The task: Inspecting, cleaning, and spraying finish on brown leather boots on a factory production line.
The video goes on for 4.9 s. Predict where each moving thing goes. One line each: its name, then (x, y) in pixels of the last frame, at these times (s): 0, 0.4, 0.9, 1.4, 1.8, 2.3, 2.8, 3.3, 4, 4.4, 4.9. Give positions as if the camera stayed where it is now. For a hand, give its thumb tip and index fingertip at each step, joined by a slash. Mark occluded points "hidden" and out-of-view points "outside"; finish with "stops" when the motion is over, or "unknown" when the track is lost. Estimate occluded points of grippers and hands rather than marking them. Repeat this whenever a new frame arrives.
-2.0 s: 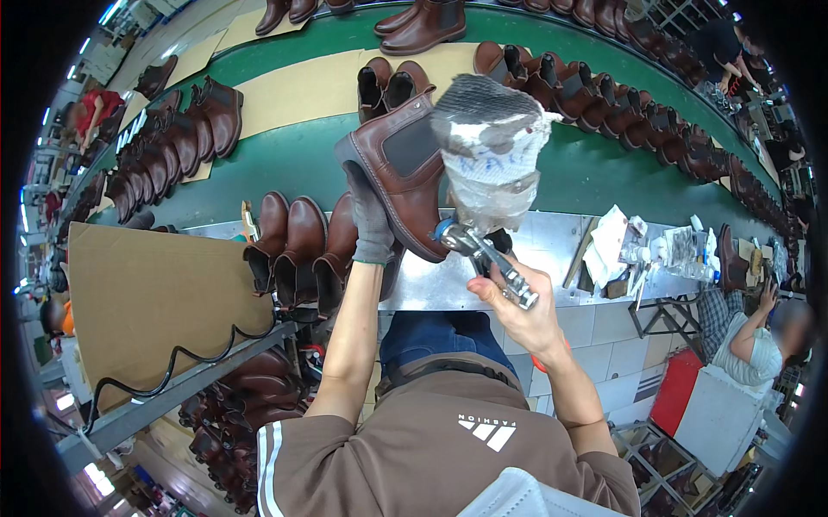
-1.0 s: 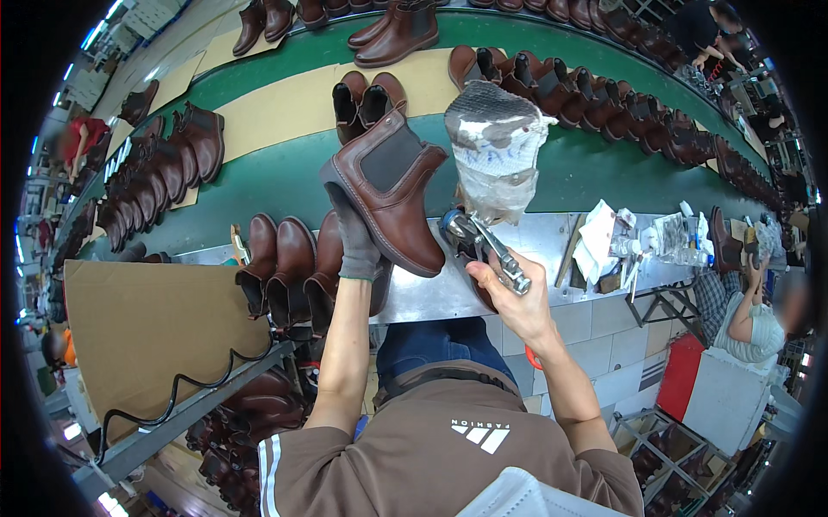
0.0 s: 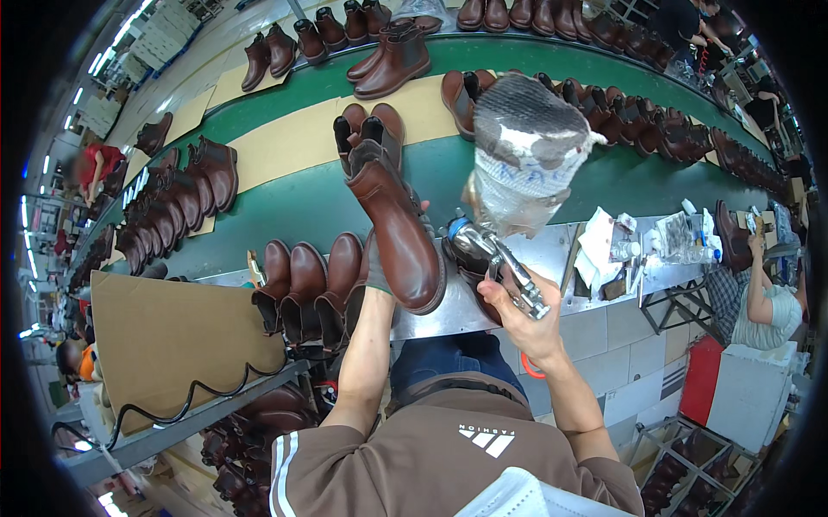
brown leather boot: (396, 230) (389, 241) (385, 268) (385, 275) (382, 280) (398, 288) (433, 266) (434, 232) (401, 215) (408, 200) (403, 204)
brown leather boot: (476, 278) (476, 278) (476, 278) (476, 278) (476, 278) (476, 278) (489, 247) (492, 219) (451, 202) (452, 182) (455, 189)
spray gun with wrapped cup: (507, 217) (505, 226) (545, 241) (474, 241) (544, 230) (558, 227) (558, 227) (558, 227) (555, 234) (520, 240) (561, 215)
left hand: (384, 214)/(411, 204) (402, 213)/(436, 206) (402, 241)/(434, 235) (403, 242)/(431, 236) (398, 248)/(422, 246) (410, 264)/(421, 273) (417, 246)/(433, 230) (440, 225)/(455, 210) (406, 214)/(419, 202) (405, 197)/(418, 187) (409, 187)/(429, 177)
right hand: (484, 290)/(492, 257) (494, 294)/(497, 276) (528, 279)/(526, 285) (482, 317)/(482, 281) (527, 280)/(535, 283) (490, 303)/(520, 250) (478, 274)/(504, 213) (487, 237)/(524, 193) (535, 271)/(537, 268) (506, 318)/(508, 289) (532, 290)/(540, 265)

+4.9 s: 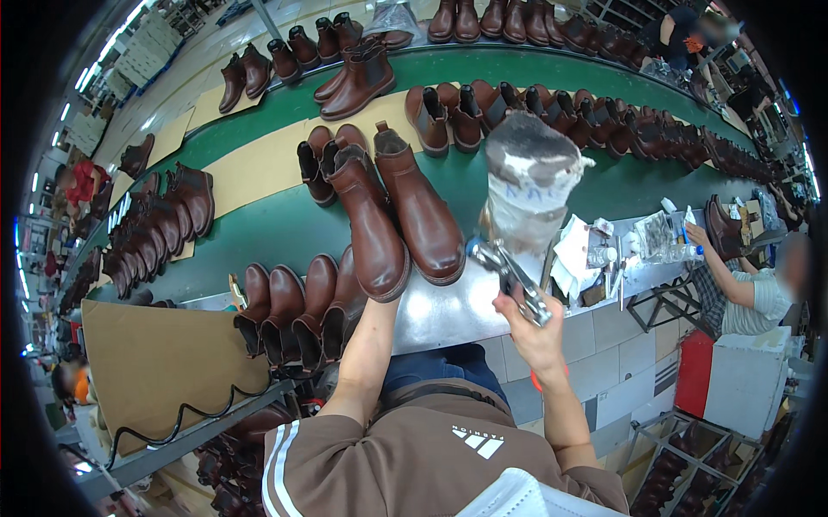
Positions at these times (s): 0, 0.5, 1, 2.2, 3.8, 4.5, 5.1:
brown leather boot: (369, 226) (373, 226) (280, 204) (210, 180) hidden hidden hidden
brown leather boot: (419, 209) (419, 207) (324, 175) (228, 153) hidden hidden hidden
spray gun with wrapped cup: (520, 233) (500, 196) (503, 177) (548, 260) (547, 233) stops
clear bottle with white cap: (602, 256) (602, 256) (602, 256) (602, 256) (602, 256) (602, 256) (670, 258)
left hand: (374, 210)/(393, 198) (367, 204)/(384, 188) (286, 172)/(313, 165) (247, 145)/(251, 146) (420, 249)/(423, 234) (659, 282)/(659, 244) (659, 270)/(659, 246)
right hand: (496, 308)/(505, 282) (473, 263)/(482, 238) (487, 230)/(485, 226) (534, 289)/(536, 285) (536, 292)/(537, 286) (677, 267)/(680, 243) (666, 255)/(671, 234)

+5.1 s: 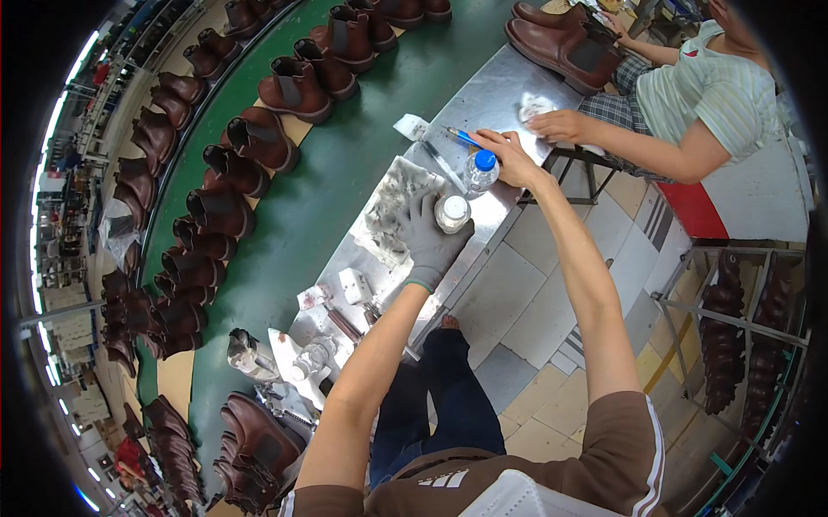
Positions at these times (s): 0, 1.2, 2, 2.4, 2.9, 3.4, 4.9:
blue pen tool with gray hose: (471, 140) (399, 229) (431, 255) (313, 276) (328, 278) stops
clear bottle with white cap: (452, 215) (382, 297) (376, 303) (376, 303) (376, 303) (407, 295) (394, 259)
clear bottle with blue cap: (481, 171) (481, 171) (481, 171) (481, 171) (481, 171) (415, 215) (394, 237)
white-tipped applicator with dark handle: (428, 145) (428, 145) (428, 145) (428, 145) (428, 145) (428, 145) (405, 305)
left hand: (467, 225)/(437, 196) (402, 307)/(361, 279) (348, 324)/(340, 289) (300, 322)/(282, 290) (373, 334)/(345, 298) (421, 305)/(400, 275) (420, 265)/(386, 244)
right hand: (487, 168)/(468, 136) (434, 253)/(406, 215) (462, 304)/(464, 273) (349, 323)/(338, 293) (427, 335)/(434, 304) (413, 239)/(410, 197) (398, 388)/(394, 376)

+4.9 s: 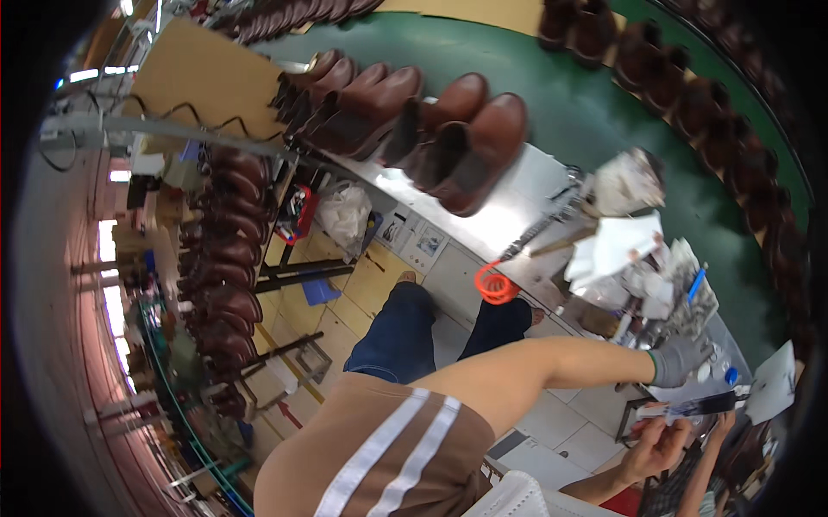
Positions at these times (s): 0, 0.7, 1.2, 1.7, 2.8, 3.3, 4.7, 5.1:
pair of brown leather boots: (459, 140) (459, 140) (459, 140) (459, 140) (459, 140) (459, 140) (485, 159) (488, 158)
clear bottle with white cap: (705, 368) hidden hidden hidden (684, 367) stops
white-tipped applicator with dark handle: (699, 406) (338, 272) (356, 266) hidden hidden hidden hidden hidden
small brown sponge block: hidden hidden hidden hidden (550, 373) (676, 368) hidden hidden
left hand: (684, 373)/(705, 348) (341, 266)/(345, 265) (374, 262)/(369, 260) (343, 242)/(350, 244) (411, 315)/(413, 295) (427, 382)/(430, 363) (406, 104)/(430, 124) (431, 116)/(447, 131)
right hand: (658, 421)/(666, 414) (366, 279)/(362, 258) (453, 296)/(453, 280) (506, 352)/(518, 350) (538, 370)/(558, 374) (665, 379)/(680, 370) (527, 208)/(532, 192) (532, 189)/(529, 185)

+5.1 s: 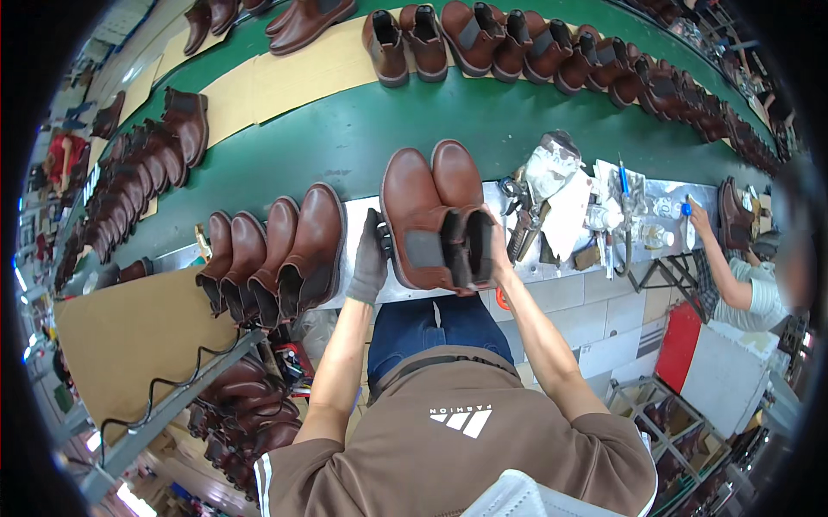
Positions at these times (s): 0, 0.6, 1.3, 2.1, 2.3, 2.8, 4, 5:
spray gun with wrapped cup: (538, 184) (538, 184) (538, 184) (546, 186) (562, 197) (540, 177) (509, 188) (461, 175)
pair of brown leather boots: (437, 217) (439, 230) (428, 228) (417, 220) (415, 227) (427, 232) (426, 228) (432, 234)
left hand: (370, 217)/(391, 219) (380, 208)/(398, 206) (409, 187)/(407, 177) (411, 194)/(418, 184) (400, 180)/(404, 171) (410, 185)/(417, 177) (405, 195)/(416, 189) (439, 194)/(442, 175)
right hand: (482, 214)/(471, 208) (524, 247)/(539, 244) (471, 209)/(475, 197) (503, 213)/(511, 213) (513, 246)/(522, 235) (513, 263)/(522, 250) (492, 266)/(500, 258) (460, 263)/(476, 257)

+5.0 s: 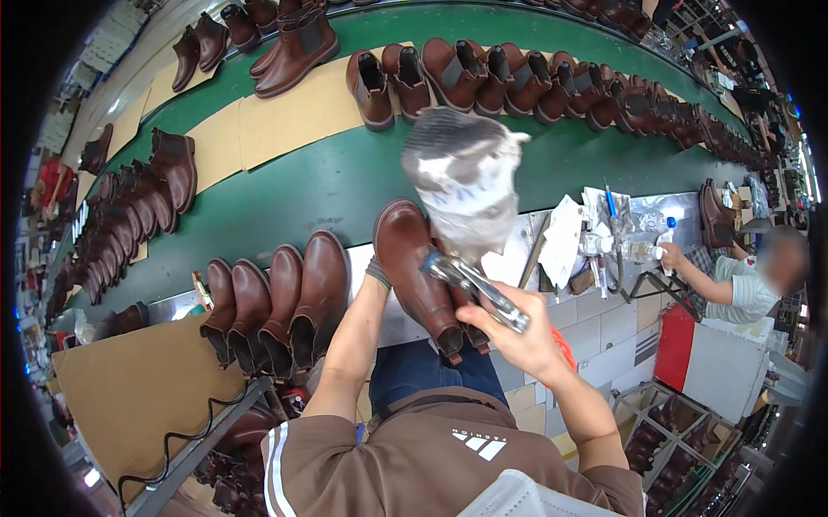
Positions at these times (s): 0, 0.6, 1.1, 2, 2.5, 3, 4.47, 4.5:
spray gun with wrapped cup: (466, 233) (476, 215) (478, 231) (489, 243) (448, 224) (443, 218) (517, 230) (524, 226)
pair of brown leather boots: (427, 278) (432, 277) (433, 269) (409, 273) (416, 285) (425, 274) (420, 288) (420, 288)
left hand: (428, 237)/(428, 217) (412, 250)/(417, 234) (427, 228)/(429, 206) (391, 244)/(403, 233) (402, 249)/(411, 235) (410, 243)/(416, 228) (394, 236)/(405, 234) (392, 236)/(403, 233)
right hand: (469, 311)/(481, 302) (464, 285)/(489, 303) (463, 303)/(474, 274) (460, 312)/(474, 323) (451, 308)/(453, 280) (446, 294)/(467, 299) (488, 295)/(491, 290) (492, 287)/(497, 289)

